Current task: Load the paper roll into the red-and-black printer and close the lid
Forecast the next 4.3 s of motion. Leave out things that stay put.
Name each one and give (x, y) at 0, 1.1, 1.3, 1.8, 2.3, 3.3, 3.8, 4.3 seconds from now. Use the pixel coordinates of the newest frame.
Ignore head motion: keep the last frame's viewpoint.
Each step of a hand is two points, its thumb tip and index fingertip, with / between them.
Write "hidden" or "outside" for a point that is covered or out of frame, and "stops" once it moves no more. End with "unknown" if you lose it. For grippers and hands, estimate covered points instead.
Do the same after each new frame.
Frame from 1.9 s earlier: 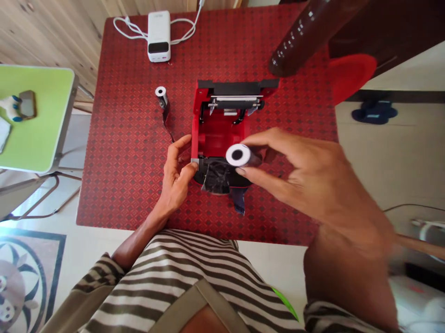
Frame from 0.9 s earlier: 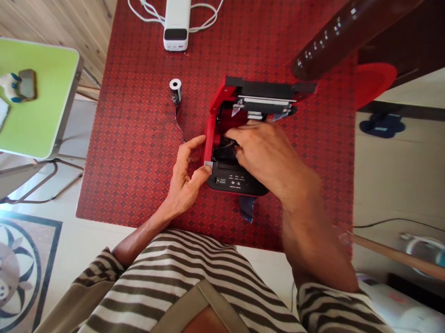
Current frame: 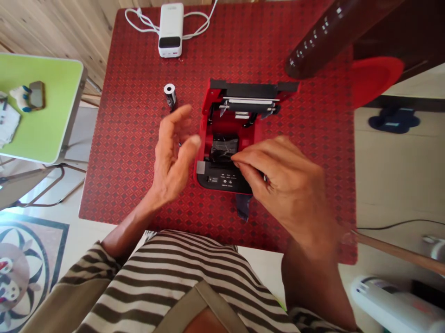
black paper roll with white ends: (225, 148) hidden hidden hidden hidden (224, 148) (219, 141) (221, 140)
left hand: (199, 134)/(194, 113) (209, 153)/(203, 128) (209, 153)/(204, 127) (202, 163)/(199, 137) (204, 165)/(201, 138) stops
right hand: (238, 155)/(223, 169) (249, 175)/(241, 156) (246, 179)/(239, 157) (263, 191)/(268, 169) (253, 193)/(270, 172) (241, 145)/(223, 147) (224, 139)/(213, 139) (226, 144)/(216, 141)

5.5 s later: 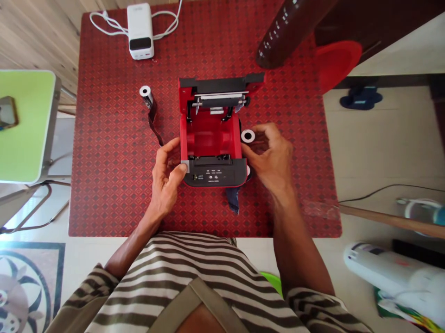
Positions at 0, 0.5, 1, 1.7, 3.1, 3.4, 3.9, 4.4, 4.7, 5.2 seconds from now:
black paper roll with white ends: (248, 171) (248, 171) (248, 171) (206, 144) (203, 147) (204, 146) (207, 142) (209, 142) (210, 144) (210, 147)
left hand: (184, 163)/(181, 141) (184, 162)/(181, 141) (184, 163)/(183, 141) (187, 164)/(183, 141) (185, 163)/(181, 141) (185, 163)/(181, 141) (200, 167)/(195, 145) (206, 162)/(203, 149) (202, 159)/(203, 157) (204, 157)/(196, 115)
right hand: (231, 143)/(242, 136) (243, 155)/(248, 133) (230, 173)/(231, 167) (216, 145)/(205, 150) (223, 153)/(215, 167) (221, 148)/(218, 164) (219, 148)/(214, 162) (227, 144)/(215, 155) (230, 148)/(215, 150) (218, 157)/(210, 165)

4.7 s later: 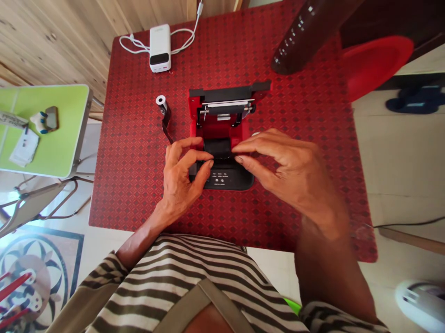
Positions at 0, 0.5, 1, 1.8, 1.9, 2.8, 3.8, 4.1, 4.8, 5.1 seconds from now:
black paper roll with white ends: (218, 148) (217, 150) hidden hidden hidden hidden (214, 152) (215, 153) (214, 145) (280, 147)
left hand: (210, 162)/(211, 160) (210, 159)/(204, 121) (199, 139)/(208, 121) (195, 159)/(189, 128) (195, 159)/(190, 128) (195, 172)/(189, 139) stops
right hand: (238, 153)/(223, 154) (225, 160)/(218, 168) (232, 171)/(216, 172) (231, 177)/(231, 154) (231, 177)/(230, 154) (232, 194)/(250, 167) (254, 175)/(250, 153) (221, 147)/(212, 149) (222, 147)/(211, 149) (263, 156)/(265, 142)

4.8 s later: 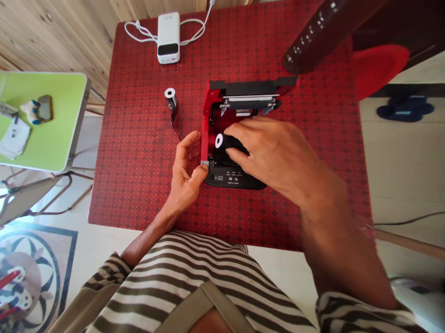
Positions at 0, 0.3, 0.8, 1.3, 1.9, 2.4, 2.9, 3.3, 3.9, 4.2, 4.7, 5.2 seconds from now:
black paper roll with white ends: (272, 139) (272, 139) (272, 139) (272, 139) (327, 129) (303, 155) (242, 148) (230, 145) stops
black paper roll with white ends: (226, 142) (308, 146) (270, 167) stops
left hand: (207, 168)/(197, 135) (206, 167)/(197, 135) (206, 166)/(195, 134) (207, 168)/(195, 135) (206, 167)/(196, 135) (208, 167)/(199, 136) (209, 167)/(201, 137) (210, 168)/(202, 137) (210, 169)/(202, 137) (211, 168)/(202, 137) (207, 165)/(198, 135) (223, 94)/(217, 75)
right hand: (233, 145)/(222, 147) (281, 156)/(286, 141) (256, 172)/(256, 163) (279, 163)/(279, 151) (287, 142)/(301, 130) (264, 175)/(279, 147) (242, 159)/(237, 147) (240, 147)/(225, 147) (232, 145)/(223, 148) (238, 143)/(219, 146) (233, 155)/(220, 161) (244, 168)/(226, 168)

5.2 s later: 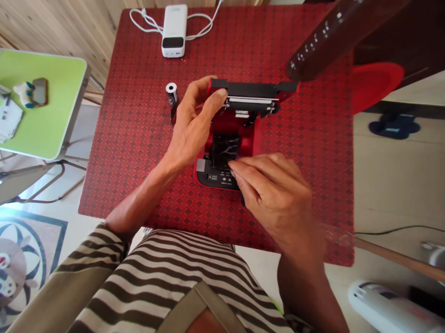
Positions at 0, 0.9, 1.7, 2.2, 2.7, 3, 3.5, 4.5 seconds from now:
left hand: (224, 92)/(221, 72) (215, 146)/(199, 113) (213, 150)/(202, 122) (202, 166)/(199, 136) (204, 161)/(199, 137) stops
right hand: (239, 168)/(221, 167) (240, 178)/(222, 170) (237, 179)/(238, 148) (252, 188)/(269, 167) (250, 187)/(269, 167) (249, 187)/(278, 164) (268, 173)/(262, 154) (223, 139)/(215, 139)

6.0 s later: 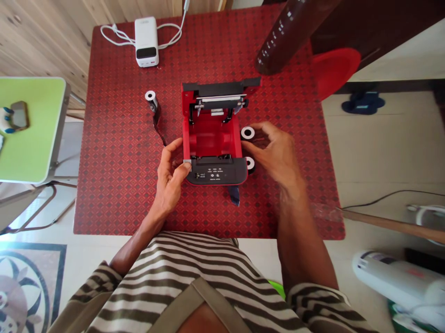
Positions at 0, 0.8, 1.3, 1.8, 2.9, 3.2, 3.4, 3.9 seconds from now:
black paper roll with white ends: (249, 164) (260, 161) (208, 144) (210, 144) (207, 142) (208, 144) hidden hidden
left hand: (188, 161)/(183, 142) (189, 163)/(184, 141) (193, 162)/(186, 142) (194, 162)/(188, 143) (183, 119)/(176, 98) (182, 96)/(192, 110) (198, 131)/(191, 129) (196, 150)/(184, 124)
right hand: (235, 145)/(240, 132) (252, 169)/(254, 156) (221, 146)/(208, 146) (213, 143)/(205, 146) (217, 150)/(210, 162) (227, 167)/(209, 171) (228, 172)/(209, 176) (220, 172)/(216, 167)

